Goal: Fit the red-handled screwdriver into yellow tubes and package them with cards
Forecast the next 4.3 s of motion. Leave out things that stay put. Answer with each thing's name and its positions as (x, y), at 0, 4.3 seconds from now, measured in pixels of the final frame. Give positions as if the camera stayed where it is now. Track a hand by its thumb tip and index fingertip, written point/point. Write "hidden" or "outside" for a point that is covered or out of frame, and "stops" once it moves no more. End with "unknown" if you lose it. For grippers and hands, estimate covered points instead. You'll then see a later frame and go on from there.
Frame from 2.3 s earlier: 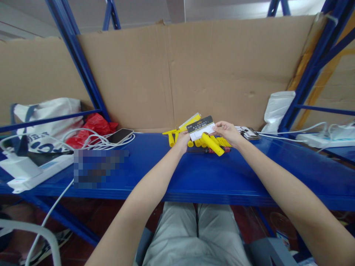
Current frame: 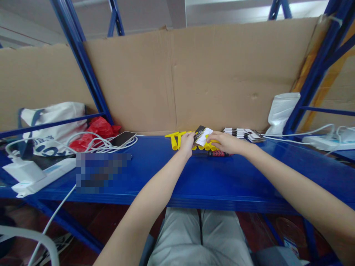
yellow scraper with blade: (211, 139) (332, 160)
black and white packaging card: (203, 136) (302, 145)
yellow T-shaped scraper handle: (174, 140) (171, 134)
left hand: (195, 133)/(196, 133) (174, 132)/(174, 133)
right hand: (213, 143)/(206, 144) (243, 135)/(239, 134)

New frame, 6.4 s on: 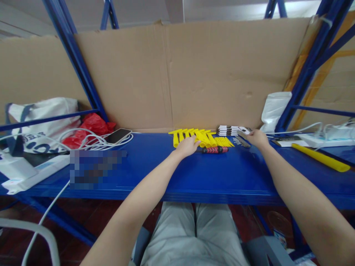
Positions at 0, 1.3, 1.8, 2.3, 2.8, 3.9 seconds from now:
yellow T-shaped scraper handle: (189, 146) (191, 145) (190, 145) (191, 147) (192, 147) (196, 150)
gray metal blade: hidden (207, 133) (208, 133) (209, 135) (210, 135) (219, 145)
left hand: (199, 141)/(196, 141) (203, 140)/(207, 133) (204, 141)/(207, 133) (205, 142)/(208, 135) (205, 142)/(209, 135) (211, 146)/(214, 140)

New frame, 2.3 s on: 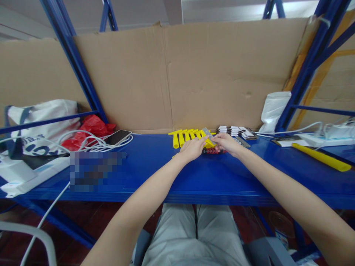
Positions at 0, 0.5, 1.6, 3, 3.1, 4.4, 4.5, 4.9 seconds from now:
gray metal blade: (209, 135) (209, 135) (219, 145) (207, 140) (207, 140) (212, 142) (213, 142) hidden
left hand: (204, 143)/(208, 135) (205, 143)/(209, 136) (211, 147)/(214, 140) (201, 144)/(204, 139) (201, 144)/(204, 139) (206, 146)/(206, 135) (207, 146)/(207, 135) (209, 147)/(208, 136)
right hand: (211, 139)/(213, 140) (211, 141)/(213, 141) (212, 137)/(215, 138) (230, 142)/(231, 144) (231, 141)/(232, 143) (217, 135)/(218, 135) (215, 136)/(216, 137) (211, 141)/(215, 141)

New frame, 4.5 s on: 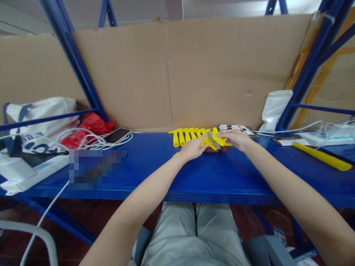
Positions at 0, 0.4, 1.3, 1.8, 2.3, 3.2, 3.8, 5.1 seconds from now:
small yellow clamp plate: (219, 137) (215, 141) (212, 137) (212, 136) (212, 138) (212, 139) (212, 139) (216, 145)
left hand: (207, 145)/(207, 133) (209, 146)/(208, 134) (207, 142)/(208, 137) (207, 142)/(210, 134) (207, 143)/(209, 137) (207, 144)/(209, 138) (208, 144)/(210, 138) (209, 148)/(213, 143)
right hand: (216, 135)/(217, 136) (211, 139)/(215, 140) (211, 135)/(215, 138) (209, 136)/(214, 140) (212, 136)/(216, 141) (239, 143)/(233, 142) (232, 137)/(234, 138) (214, 135)/(214, 137)

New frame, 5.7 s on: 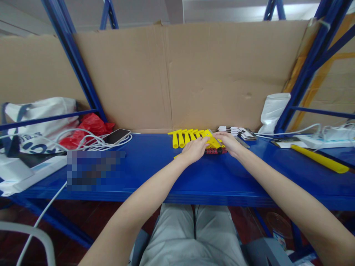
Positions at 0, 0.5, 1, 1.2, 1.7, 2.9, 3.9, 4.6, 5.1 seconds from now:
small yellow clamp plate: (212, 140) (207, 136) (206, 139) (206, 139) hidden (195, 131) stops
left hand: (208, 144)/(209, 139) (203, 141)/(203, 132) (201, 146)/(202, 135) (200, 147)/(202, 136) unknown
right hand: (212, 135)/(212, 136) (208, 140)/(211, 142) (208, 142)/(208, 144) (208, 141)/(207, 144) (237, 134)/(235, 135) (240, 142)/(239, 144) (238, 141)/(237, 144) (237, 142)/(237, 143) (236, 144)/(235, 145)

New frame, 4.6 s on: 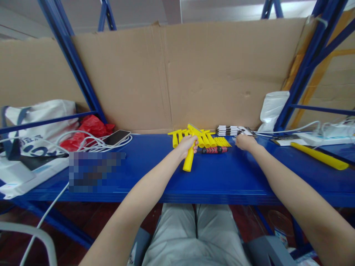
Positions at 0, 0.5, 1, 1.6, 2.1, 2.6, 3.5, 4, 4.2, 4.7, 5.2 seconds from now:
gray metal blade: hidden hidden hidden hidden (204, 128) (205, 129) (205, 128) (205, 127) (205, 125) (202, 126) (190, 125)
small yellow clamp plate: (194, 131) (194, 130) (194, 130) (199, 132) (203, 132) (204, 134) (203, 133) (203, 131) (204, 130) (201, 130) (190, 129)
left hand: (198, 140)/(196, 138) (198, 140)/(196, 138) (198, 140)/(197, 138) (201, 142)/(199, 140) (205, 143)/(203, 141) (206, 143)/(204, 142) (205, 142)/(203, 141) (205, 140)/(202, 141) (206, 139)/(202, 140) (204, 138)/(201, 138) (195, 137)/(192, 136)
right hand: (237, 141)/(237, 142) (236, 143)/(235, 144) (238, 144)/(234, 147) (221, 136)/(219, 136) (208, 138)/(212, 135) (209, 137)/(213, 137) (208, 134)/(214, 133) (209, 132)/(216, 128) (210, 132)/(215, 126) (206, 135)/(209, 131) (217, 155)/(214, 151)

